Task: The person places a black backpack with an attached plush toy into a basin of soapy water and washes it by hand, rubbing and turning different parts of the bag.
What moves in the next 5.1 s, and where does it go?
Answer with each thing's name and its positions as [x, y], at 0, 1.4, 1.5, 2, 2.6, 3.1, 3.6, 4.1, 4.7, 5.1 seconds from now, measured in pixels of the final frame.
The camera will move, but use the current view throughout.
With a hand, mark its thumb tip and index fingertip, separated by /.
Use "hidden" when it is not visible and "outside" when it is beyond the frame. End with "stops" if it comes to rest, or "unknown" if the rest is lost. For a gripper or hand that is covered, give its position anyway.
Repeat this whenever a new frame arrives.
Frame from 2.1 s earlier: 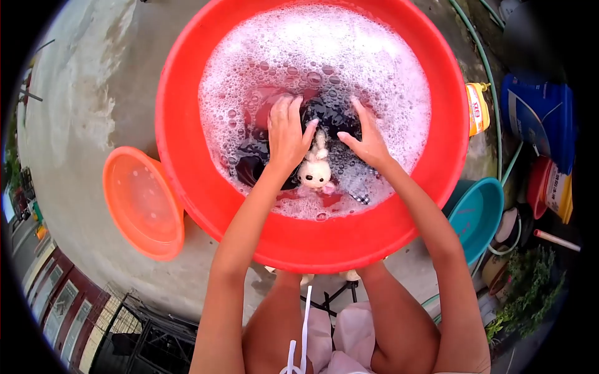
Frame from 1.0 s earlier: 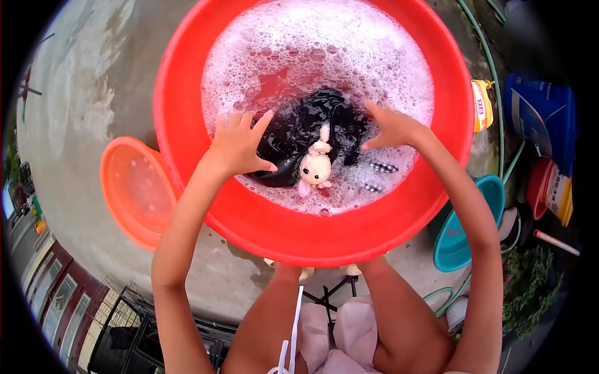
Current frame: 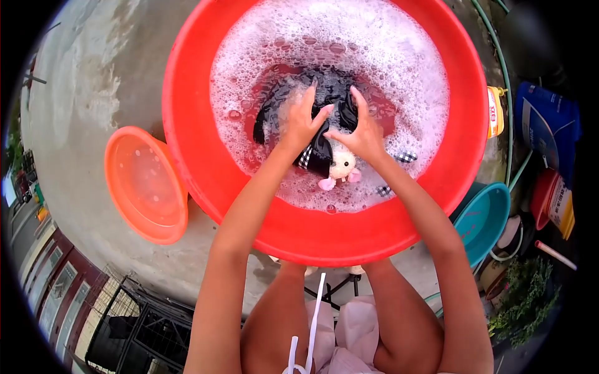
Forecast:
black backpack with plush toy: [318, 117] [318, 118] [319, 119] [330, 110] [340, 117] [348, 122] [350, 110] [339, 100] [334, 135] [322, 149]
left hand: [330, 107]/[314, 84] [314, 129]/[315, 99] [314, 128]/[313, 98] [326, 129]/[313, 82] [349, 132]/[336, 103] [346, 98]/[331, 98] [339, 102]/[328, 77] [353, 106]/[331, 98] [327, 113]/[314, 122] [324, 125]/[303, 119]
right hand: [329, 132]/[353, 90] [333, 141]/[339, 104] [333, 140]/[338, 104] [359, 96]/[352, 101] [359, 133]/[359, 101] [347, 87]/[360, 89] [387, 102]/[400, 82] [357, 107]/[361, 106] [353, 108]/[364, 107] [327, 149]/[336, 122]

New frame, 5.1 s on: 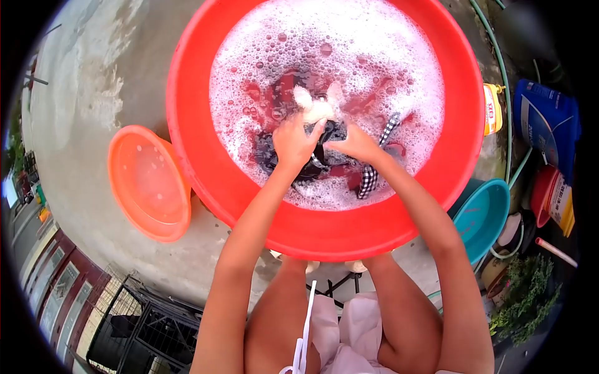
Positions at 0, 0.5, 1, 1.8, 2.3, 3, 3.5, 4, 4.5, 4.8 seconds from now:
black backpack with plush toy: [321, 145] [316, 157] [324, 136] [325, 142] [326, 155] [333, 147] [333, 132] [334, 133] [336, 135] [331, 118]
left hand: [323, 122]/[302, 116] [308, 127]/[300, 131] [284, 84]/[293, 96] [312, 192]/[314, 158] [312, 186]/[300, 174] [254, 164]/[243, 161] [331, 165]/[320, 129] [325, 158]/[312, 145] [287, 122]/[281, 111] [271, 124]/[247, 124]
right hand: [326, 145]/[334, 119] [327, 128]/[326, 122] [357, 132]/[350, 115] [356, 152]/[361, 131] [367, 159]/[381, 158] [404, 177]/[418, 177] [376, 144]/[379, 119] [369, 127]/[367, 106] [390, 111]/[400, 117] [405, 112]/[412, 104]

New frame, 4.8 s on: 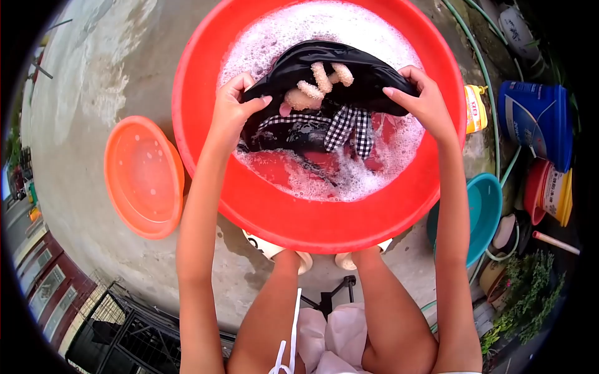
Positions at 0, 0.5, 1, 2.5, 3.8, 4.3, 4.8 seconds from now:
black backpack with plush toy: [323, 95] [324, 122] [322, 111] [321, 102] [311, 93] [319, 100] [308, 115]
left hand: [270, 101]/[249, 99] [285, 130]/[275, 134] [284, 138]/[286, 121] [275, 97]/[264, 111] [297, 117]/[296, 112] [288, 119]/[270, 123] [223, 105]/[229, 107]
right hand: [387, 92]/[394, 86] [369, 141]/[378, 134] [360, 129]/[376, 107] [363, 119]/[373, 124] [314, 93]/[322, 90] [376, 91]/[384, 88] [360, 176]/[364, 169]

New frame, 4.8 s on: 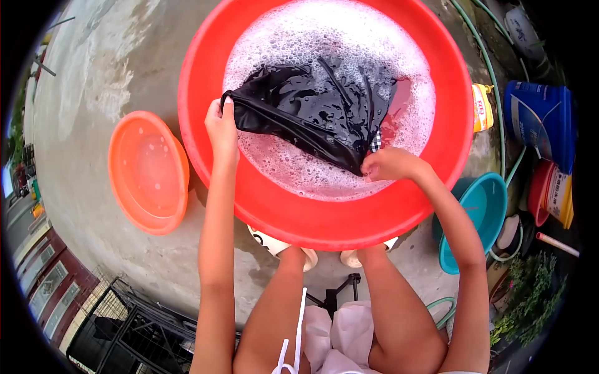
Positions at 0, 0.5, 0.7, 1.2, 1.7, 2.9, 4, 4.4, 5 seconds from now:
black backpack with plush toy: [316, 110] [317, 107] [314, 105] [329, 80] [336, 105] [337, 91] [338, 81] [331, 97] [325, 104]
left hand: [230, 99]/[237, 101] [246, 102]/[247, 111] [250, 105]/[250, 108] [254, 56]/[260, 57] [283, 126]/[280, 116] [279, 85]/[283, 96] [235, 56]/[246, 53] [244, 84]/[249, 95] [272, 132]/[270, 112]
right hand: [368, 172]/[372, 165] [327, 162]/[335, 162] [360, 124]/[362, 123] [398, 75]/[406, 75] [380, 118]/[395, 132] [376, 123]/[383, 109] [430, 64]/[424, 66] [410, 90]/[411, 82] [380, 129]/[389, 115]

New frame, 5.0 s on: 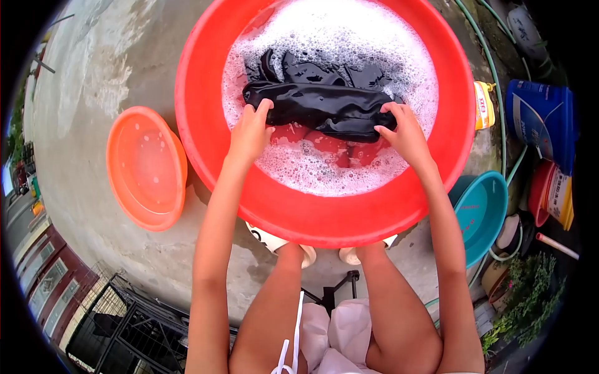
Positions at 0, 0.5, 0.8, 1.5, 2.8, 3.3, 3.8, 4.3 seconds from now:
black backpack with plush toy: [324, 99] [333, 92] [333, 93] [337, 99] [342, 96] [340, 91] [339, 90] [336, 100]
left hand: [270, 127]/[268, 107] [258, 123]/[258, 112] [267, 140]/[261, 131] [271, 122]/[274, 115] [292, 110]/[281, 109] [283, 71]/[264, 63] [250, 60]/[257, 71] [246, 76]/[254, 87]
right hand: [380, 125]/[389, 111] [419, 123]/[426, 118] [401, 145]/[407, 140] [410, 119]/[415, 126] [414, 111]/[422, 110] [390, 97]/[399, 91] [424, 85]/[426, 85] [410, 86]/[411, 85]

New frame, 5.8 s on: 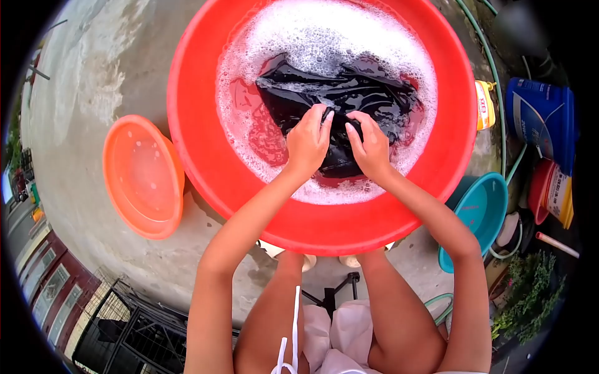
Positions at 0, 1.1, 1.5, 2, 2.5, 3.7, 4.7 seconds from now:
black backpack with plush toy: [335, 108] [331, 106] [330, 98] [335, 118] [338, 122] [335, 125] [343, 85]
left hand: [324, 112]/[319, 107] [321, 106]/[312, 107] [291, 68]/[282, 76] [328, 122]/[322, 126] [333, 98]/[332, 92] [317, 107]/[315, 109] [270, 45]/[277, 54]
right hand: [349, 124]/[352, 115] [349, 103]/[352, 102] [370, 79]/[371, 75] [346, 123]/[347, 118] [346, 104]/[348, 106] [340, 101]/[331, 89] [414, 57]/[407, 66]

